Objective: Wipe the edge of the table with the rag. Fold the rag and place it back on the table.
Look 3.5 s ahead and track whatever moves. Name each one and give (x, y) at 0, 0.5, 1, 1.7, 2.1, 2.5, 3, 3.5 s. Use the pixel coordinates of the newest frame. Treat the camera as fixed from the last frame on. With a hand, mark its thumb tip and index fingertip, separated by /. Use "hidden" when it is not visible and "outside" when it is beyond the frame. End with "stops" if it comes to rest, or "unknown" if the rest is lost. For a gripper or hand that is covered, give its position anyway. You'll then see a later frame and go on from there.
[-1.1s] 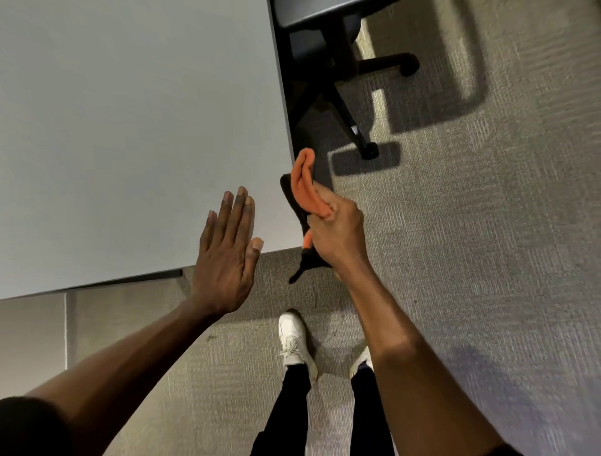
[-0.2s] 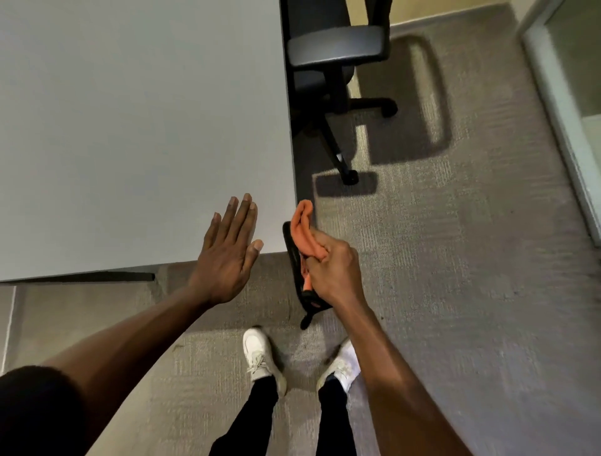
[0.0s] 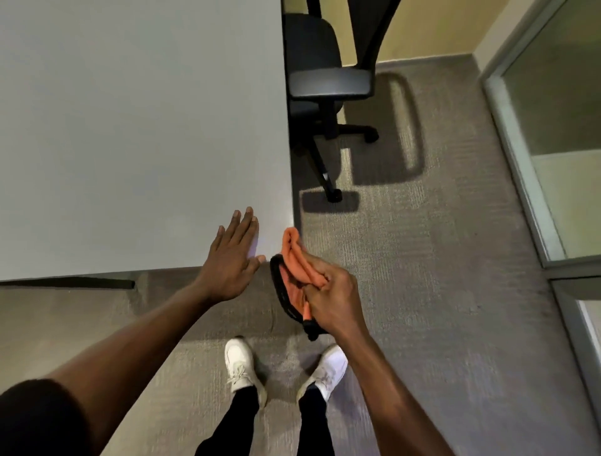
orange rag with black trim: (295, 275) (154, 292) outside outside outside outside outside (5, 98)
left hand: (264, 249)/(254, 217) (143, 259)/(178, 271) outside outside outside outside outside outside
right hand: (307, 283)/(300, 247) (160, 313)/(155, 269) outside outside outside outside (10, 61)/(11, 63) (18, 123)/(21, 89)

